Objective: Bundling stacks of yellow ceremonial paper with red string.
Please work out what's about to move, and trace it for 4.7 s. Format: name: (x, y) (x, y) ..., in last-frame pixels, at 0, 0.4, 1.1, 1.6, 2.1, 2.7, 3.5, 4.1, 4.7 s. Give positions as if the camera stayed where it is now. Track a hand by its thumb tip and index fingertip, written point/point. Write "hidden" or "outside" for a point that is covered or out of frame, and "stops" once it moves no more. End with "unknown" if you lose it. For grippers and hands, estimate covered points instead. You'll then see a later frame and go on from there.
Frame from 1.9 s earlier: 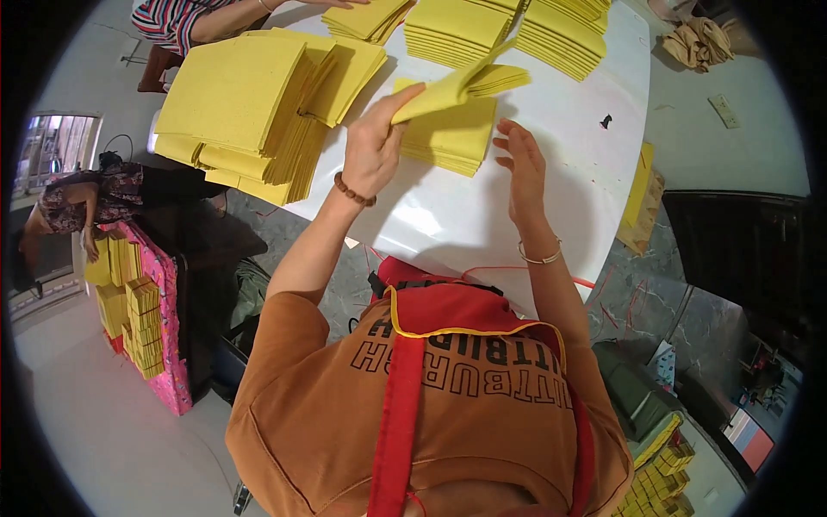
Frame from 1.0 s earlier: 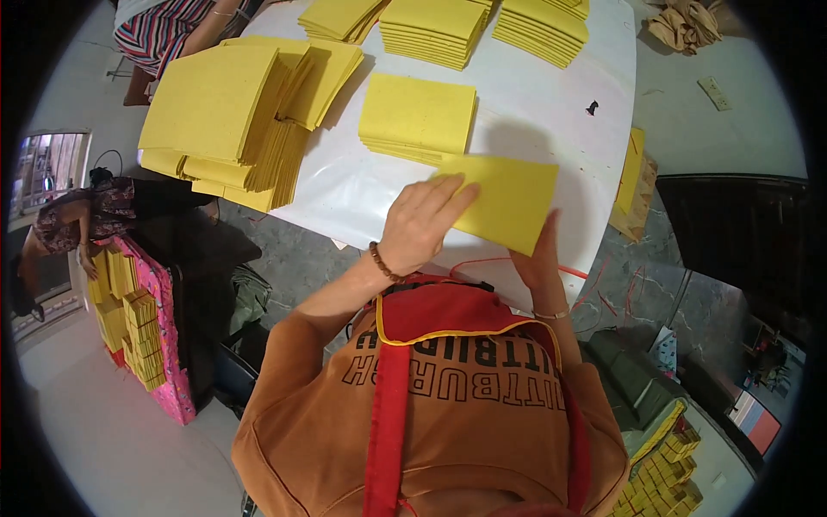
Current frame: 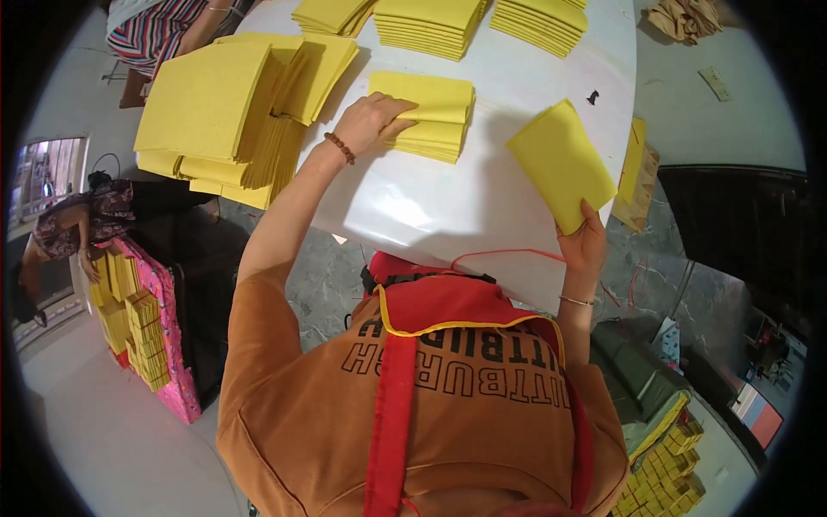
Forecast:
folded yellow paper packet: (562, 164) (572, 178) (561, 174) (517, 134) (438, 124) hidden hidden hidden hidden
stack of folded yellow paper: (421, 115) (421, 115) (421, 115) (421, 115) (423, 109) (433, 111) (424, 110) (425, 113) (463, 143)
left hand: (408, 126)/(413, 105) (410, 140)/(419, 110) (407, 139)/(423, 106) (361, 63)/(369, 35) (384, 102)/(405, 75) (405, 122)/(423, 101) (389, 99)/(377, 93) (401, 106)/(409, 113) (428, 175)/(430, 122)
right hand: (589, 203)/(583, 184) (590, 214)/(584, 198) (580, 207)/(572, 193) (555, 157)/(548, 143) (455, 116)/(464, 101) (463, 105)/(452, 96) (448, 105)/(454, 97) (460, 116)/(463, 107) (474, 180)/(509, 125)

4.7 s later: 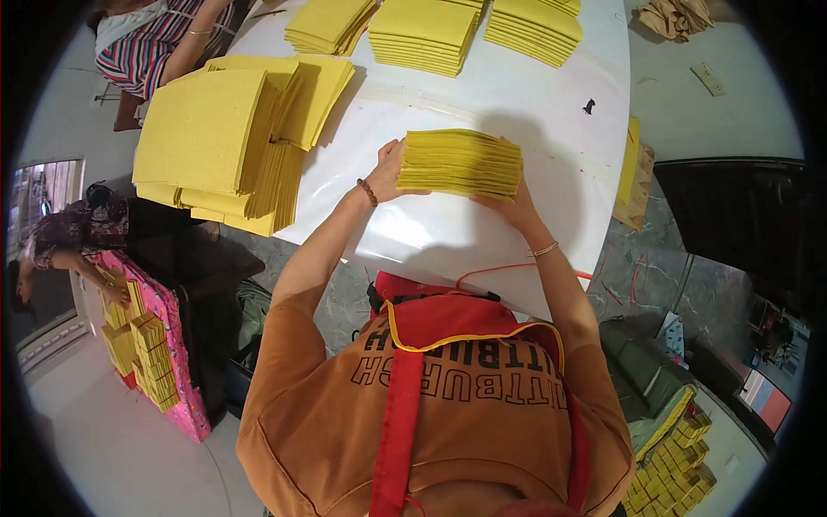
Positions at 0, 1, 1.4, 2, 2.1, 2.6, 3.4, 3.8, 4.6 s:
stack of folded yellow paper: (460, 164) (484, 174) (492, 173) (490, 170) (490, 169) (476, 166) (551, 114) (495, 138) (493, 154)
left hand: (426, 195)/(425, 141) (443, 182)/(451, 136) (437, 205)/(445, 181) (440, 197)/(438, 170) (438, 195)/(432, 171) (445, 195)/(419, 121) (503, 150)/(463, 83) (437, 176)/(428, 108) (440, 144)/(437, 118)
right hand: (472, 198)/(504, 141) (503, 192)/(527, 160) (503, 196)/(523, 166) (500, 199)/(518, 173) (501, 197)/(519, 171) (502, 185)/(515, 154) (580, 150)/(552, 130) (510, 180)/(514, 155) (521, 172)/(492, 161)

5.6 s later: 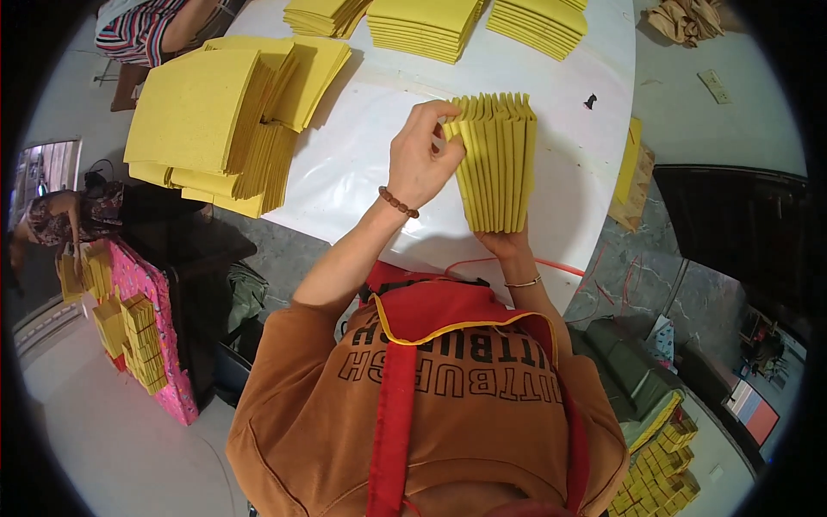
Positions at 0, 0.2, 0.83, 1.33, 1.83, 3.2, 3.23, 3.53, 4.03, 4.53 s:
stack of folded yellow paper: (494, 160) (495, 161) (495, 163) (493, 162) (491, 161) (491, 134) (493, 131) (520, 96) (529, 52) (522, 51)
left hand: (458, 137)/(456, 116) (458, 136)/(458, 118) (465, 141)/(463, 113) (474, 141)/(465, 116) (477, 142)/(475, 116) (460, 121)/(443, 116) (459, 120)/(444, 113) (480, 106)/(451, 74) (494, 45)/(470, 39) (502, 88)/(465, 57)
right hand: (516, 180)/(490, 170) (514, 183)/(489, 172) (507, 185)/(481, 174) (508, 184)/(481, 171) (512, 186)/(479, 170) (522, 145)/(517, 142) (522, 144)/(518, 141) (550, 113)/(552, 103) (556, 61)/(538, 62) (550, 59)/(536, 64)

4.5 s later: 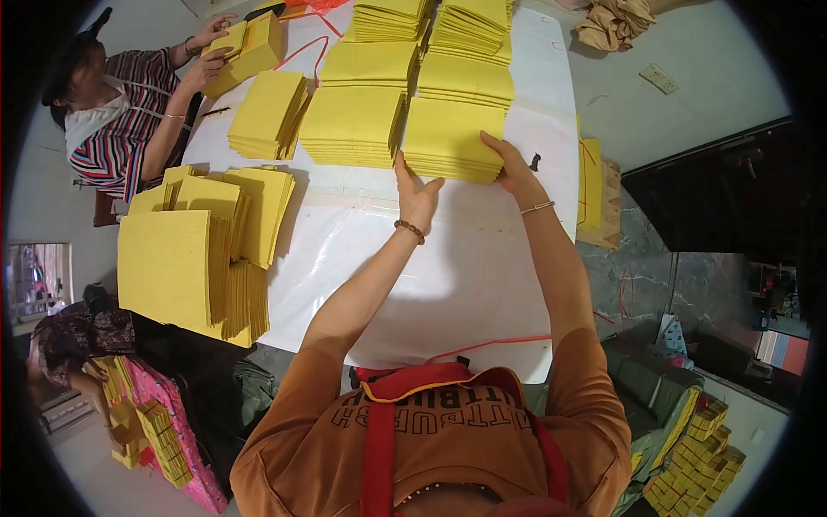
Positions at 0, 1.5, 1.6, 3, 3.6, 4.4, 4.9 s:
red plastic string: (488, 343) (497, 331) (498, 330) (488, 344) (506, 367) (482, 332) (399, 375)
left hand: (442, 180)/(403, 152) (452, 361)/(471, 356) (451, 360)/(470, 356) (425, 370)/(426, 340) (447, 395)/(460, 385) (451, 344)/(456, 330) (371, 314)/(370, 301)
right hand: (485, 132)/(473, 138) (504, 335)/(509, 331) (500, 333)/(505, 329) (487, 336)/(512, 314) (524, 325)/(530, 310) (538, 295)/(532, 279) (423, 368)/(418, 375)

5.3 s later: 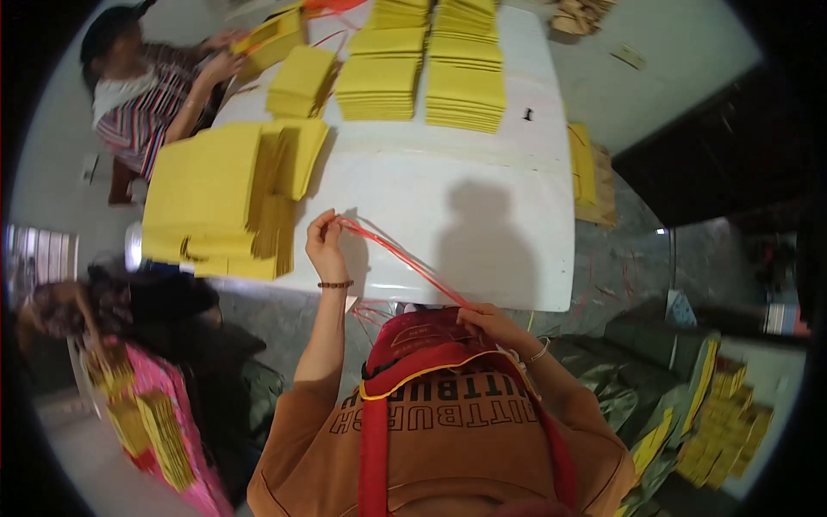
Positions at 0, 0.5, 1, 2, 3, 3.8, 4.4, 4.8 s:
red plastic string: (404, 258) (532, 227) (564, 215) (531, 95) (525, 99) stops
left hand: (338, 224)/(334, 211) (511, 326)/(524, 292) (593, 189)/(599, 195) (531, 135)/(539, 122) (549, 262)/(560, 263) (498, 369)/(506, 360) (409, 374)/(413, 364) (406, 375)/(403, 363)
right hand: (464, 312)/(463, 327) (541, 295)/(528, 298) (599, 266)/(581, 261) (540, 266)/(534, 263) (548, 320)/(542, 313) (530, 319)/(523, 317) (407, 338)/(402, 336) (382, 334)/(379, 335)

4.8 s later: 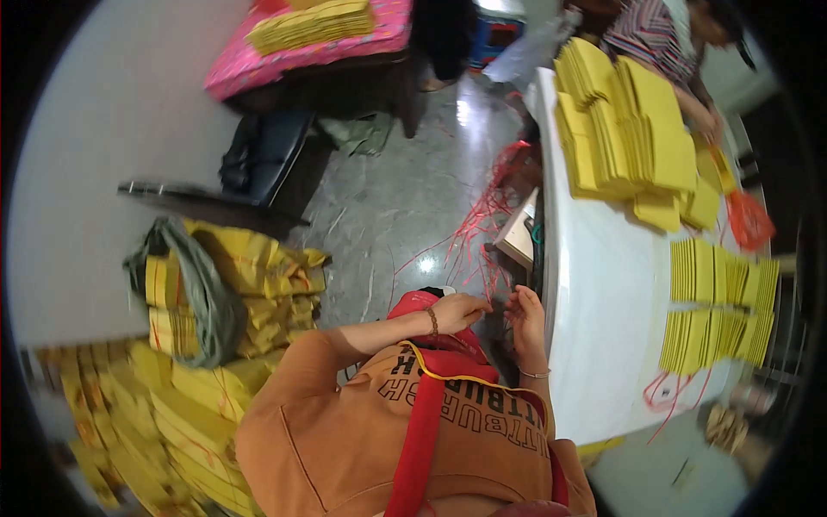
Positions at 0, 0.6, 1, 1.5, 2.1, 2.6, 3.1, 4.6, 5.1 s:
large tied bundle of yellow paper: (200, 433) (200, 433) (200, 433) (200, 433) (200, 433) (200, 433) (224, 406) (270, 454) (407, 497)
left hand: (480, 316)/(489, 312) (450, 332)/(457, 321) (378, 343)/(384, 331) (367, 341)/(377, 332) (357, 362)/(359, 350) (303, 396)/(298, 388) (234, 443)/(232, 445) (170, 513)/(171, 516) outside
right hand: (524, 292)/(519, 287) (476, 245)/(470, 241) (379, 268)/(377, 267) (414, 284)/(410, 281) (351, 271)/(348, 271) (309, 316)/(309, 315) (237, 409)/(240, 407) (228, 403)/(235, 413) (388, 472)/(407, 472)

